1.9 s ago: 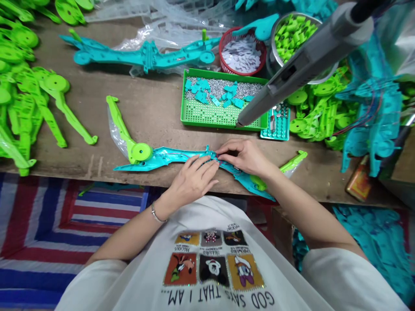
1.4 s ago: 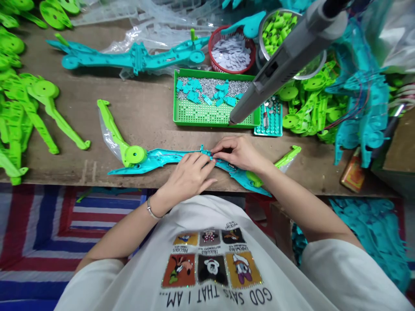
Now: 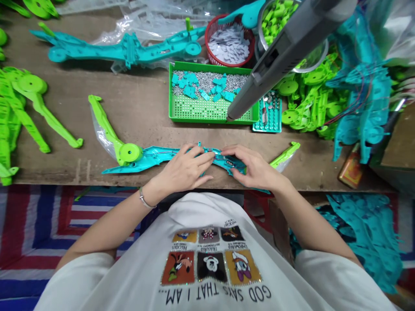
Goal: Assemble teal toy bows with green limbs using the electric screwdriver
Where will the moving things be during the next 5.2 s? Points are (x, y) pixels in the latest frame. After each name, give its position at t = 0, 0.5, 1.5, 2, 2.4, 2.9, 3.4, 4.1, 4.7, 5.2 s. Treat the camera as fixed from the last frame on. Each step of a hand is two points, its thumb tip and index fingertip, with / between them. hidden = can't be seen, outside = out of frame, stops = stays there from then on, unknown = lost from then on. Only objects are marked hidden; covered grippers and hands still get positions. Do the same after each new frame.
teal bow body with green limbs: (201, 154) (201, 154) (201, 154) (201, 153) (196, 153) (194, 152) (192, 156) (204, 158) (200, 160) (197, 159)
teal bow cover shell: (130, 50) (130, 50) (130, 50) (130, 50) (130, 50) (120, 49) hidden (257, 160) (239, 151) (218, 151)
right hand: (232, 169)/(219, 156) (228, 168)/(227, 168) (238, 169)/(228, 158) (236, 167)/(231, 157) (198, 127)/(184, 119) (144, 50)/(139, 51) unknown

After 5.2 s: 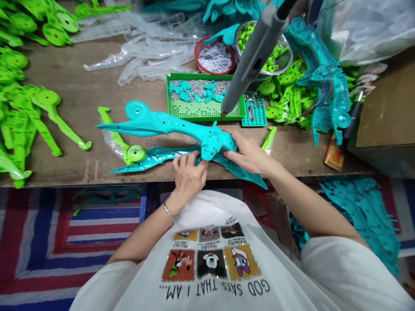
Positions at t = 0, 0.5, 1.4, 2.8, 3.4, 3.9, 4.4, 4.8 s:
teal bow body with green limbs: (195, 154) (198, 156) (198, 158) (193, 156) (181, 155) (174, 153) stops
teal bow cover shell: (212, 141) (201, 153) (197, 157) (193, 154) (180, 153) (173, 152) stops
left hand: (204, 165)/(208, 159) (206, 166)/(205, 162) (179, 185)/(186, 179) (191, 139)/(177, 147) (210, 171)/(206, 177) (219, 166)/(216, 169) (234, 185)/(228, 185) (232, 186)/(225, 183)
right hand: (226, 152)/(218, 129) (215, 159)/(207, 140) (213, 160)/(207, 144) (213, 157)/(212, 158) (201, 160)/(203, 160) (206, 158)/(213, 165) (204, 156)/(211, 159) (204, 156)/(213, 162)

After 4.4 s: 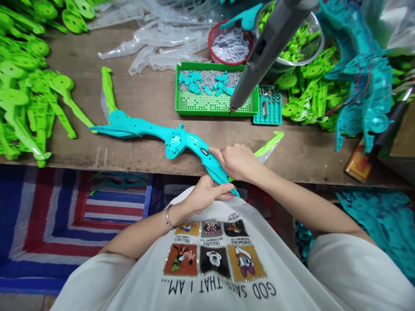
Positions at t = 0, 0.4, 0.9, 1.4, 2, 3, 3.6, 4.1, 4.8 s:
teal bow body with green limbs: (178, 143) (177, 144) (199, 142) (225, 144) (227, 143) (223, 152) (215, 151) (218, 149) (228, 145)
teal bow cover shell: (176, 141) (177, 143) (198, 140) (225, 143) (231, 140) (225, 147) (217, 146) (219, 146) (230, 142)
left hand: (237, 186)/(232, 185) (235, 186)/(229, 183) (208, 172)/(208, 172) (160, 145)/(149, 137) (159, 138)/(159, 138) (172, 172)/(173, 147) (172, 170)/(156, 123) (172, 166)/(159, 123) (173, 157)/(174, 161)
right hand: (209, 152)/(217, 156) (209, 152)/(219, 159) (235, 152)/(235, 152) (258, 145)/(268, 149) (189, 128)/(203, 138) (191, 145)/(206, 156) (188, 147)/(204, 158) (188, 144)/(203, 157) (183, 131)/(197, 141)

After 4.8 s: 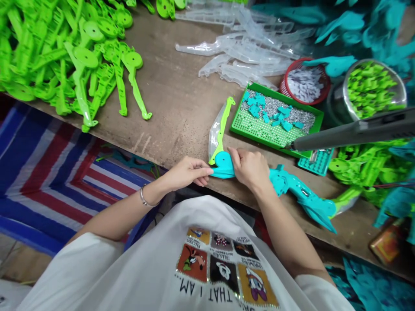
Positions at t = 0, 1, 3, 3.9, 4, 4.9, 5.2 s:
teal bow body with green limbs: (276, 182) (275, 176) (266, 173) (269, 174) (269, 174) (275, 168) (262, 174)
teal bow cover shell: (279, 181) (277, 176) (266, 173) (270, 174) (269, 174) (278, 167) (262, 172)
gray electric screwdriver: (360, 131) (370, 122) (363, 121) (339, 105) (367, 105) (413, 132) outside
left hand: (216, 172)/(211, 174) (212, 162)/(212, 162) (212, 162)/(214, 163) (212, 162)/(214, 162) (212, 162)/(214, 163) (211, 161)/(212, 162) (195, 153)/(194, 153)
right hand: (230, 148)/(234, 159) (311, 106)/(319, 105) (265, 117)/(261, 119) (282, 96)/(288, 99) (282, 101)/(290, 100) unknown

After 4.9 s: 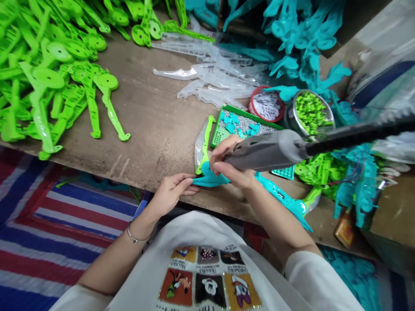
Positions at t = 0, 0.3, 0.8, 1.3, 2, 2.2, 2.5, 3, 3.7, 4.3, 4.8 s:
teal bow body with green limbs: (254, 180) (244, 186) (239, 184) (248, 186) (233, 180) (227, 171) (227, 170) (229, 170) (228, 170) stops
teal bow cover shell: (256, 178) (244, 184) (240, 183) (249, 185) (245, 182) (244, 176) (255, 177) (250, 172) (243, 171) (238, 170) (235, 170)
gray electric screwdriver: (345, 148) (358, 154) (331, 149) (353, 152) outside outside (408, 193) (337, 149) (344, 149) (378, 211) (344, 190)
left hand: (196, 179)/(197, 178) (180, 173)/(178, 171) (172, 169)/(167, 165) (214, 196)/(212, 184) (267, 212)/(287, 207) (260, 207)/(277, 200) (262, 216)/(251, 207) (275, 214)/(264, 213) (265, 216)/(256, 215) (256, 205)/(266, 193) (252, 204)/(267, 194)

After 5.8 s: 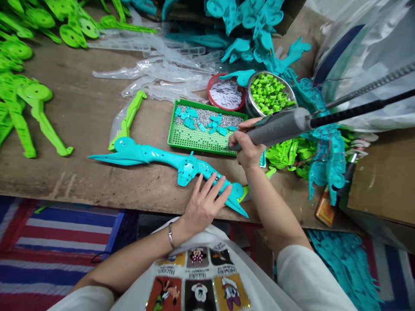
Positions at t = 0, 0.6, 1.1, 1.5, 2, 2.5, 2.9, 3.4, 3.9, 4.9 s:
teal bow body with green limbs: (188, 168) (189, 174) (190, 175) (191, 177) (190, 166) stops
teal bow cover shell: (188, 167) (190, 176) (191, 176) (192, 177) (190, 164) stops
gray electric screwdriver: (276, 129) (355, 234) (325, 232) (312, 223) (344, 201) (304, 139) (307, 141) (309, 144) (310, 146) (306, 131)
small teal battery cover: hidden hidden hidden hidden hidden hidden (216, 121) (216, 177) stops
left hand: (221, 200)/(234, 188) (236, 223)/(233, 211) (241, 219)/(238, 210) (243, 222)/(238, 214) (241, 229)/(241, 224) (207, 130)/(208, 131) (209, 131)/(217, 121) (218, 177)/(219, 176) (216, 174)/(220, 173) (217, 181)/(215, 175)
right hand: (236, 131)/(244, 127) (289, 216)/(297, 204) (259, 215)/(265, 212) (251, 218)/(260, 216) (266, 200)/(270, 185) (253, 141)/(260, 132) (254, 143)/(262, 134) (254, 149)/(262, 139) (256, 149)/(263, 140) (256, 135)/(262, 128)

